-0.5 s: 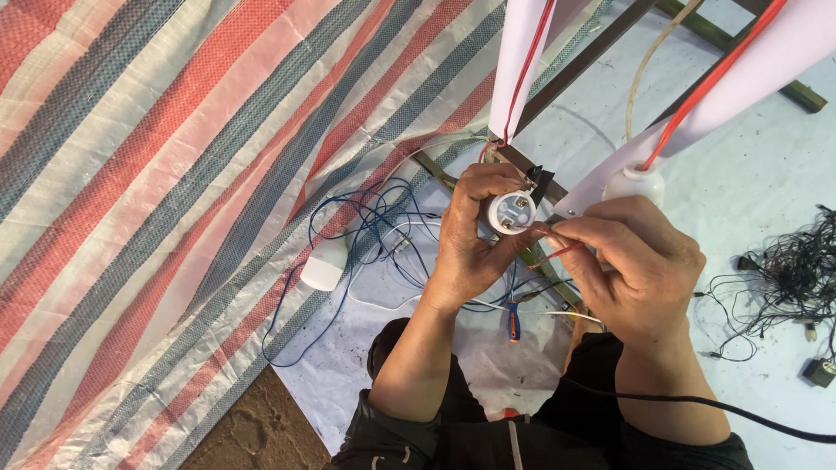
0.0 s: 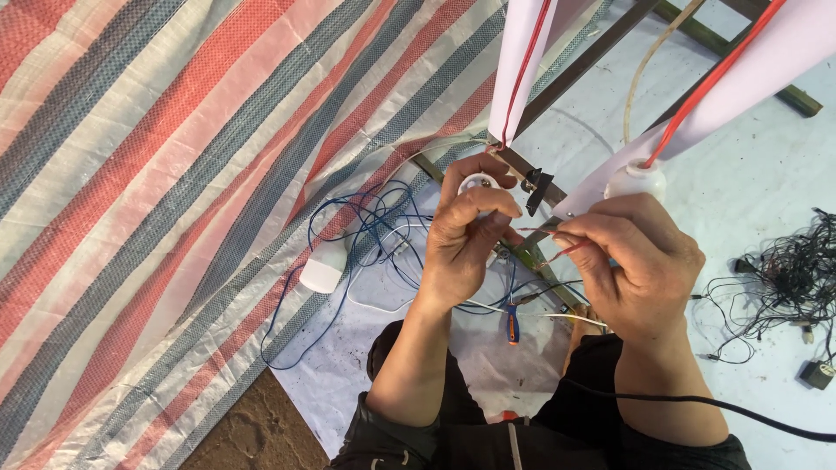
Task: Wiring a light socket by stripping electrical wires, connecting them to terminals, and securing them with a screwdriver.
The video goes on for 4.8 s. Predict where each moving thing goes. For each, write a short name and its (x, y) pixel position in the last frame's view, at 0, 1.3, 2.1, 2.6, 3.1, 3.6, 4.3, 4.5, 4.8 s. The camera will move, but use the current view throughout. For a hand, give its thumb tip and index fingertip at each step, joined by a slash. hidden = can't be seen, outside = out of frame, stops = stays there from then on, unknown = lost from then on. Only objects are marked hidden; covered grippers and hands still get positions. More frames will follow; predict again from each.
white light socket: (481, 191) (487, 216) (492, 203) (487, 228) (492, 206) (508, 218) (510, 223) (517, 228) (525, 234)
red electrical wire with stripped ends: (564, 244) (576, 246) (575, 245) (572, 249) (562, 241) (558, 251) (589, 241) (589, 244) (587, 250)
left hand: (512, 210)/(520, 216) (542, 247)/(534, 240) (546, 251)/(540, 247) (538, 231)/(530, 228) (520, 232)/(452, 141) (544, 244)/(460, 154) (549, 239)/(491, 189) (546, 231)/(506, 202) (553, 231)/(520, 212)
right hand: (554, 237)/(564, 226) (575, 228)/(580, 249) (567, 228)/(577, 242) (562, 235)/(573, 246) (563, 232)/(572, 237) (547, 241)/(559, 239) (567, 227)/(581, 229) (544, 234)/(568, 224) (542, 236)/(560, 226)

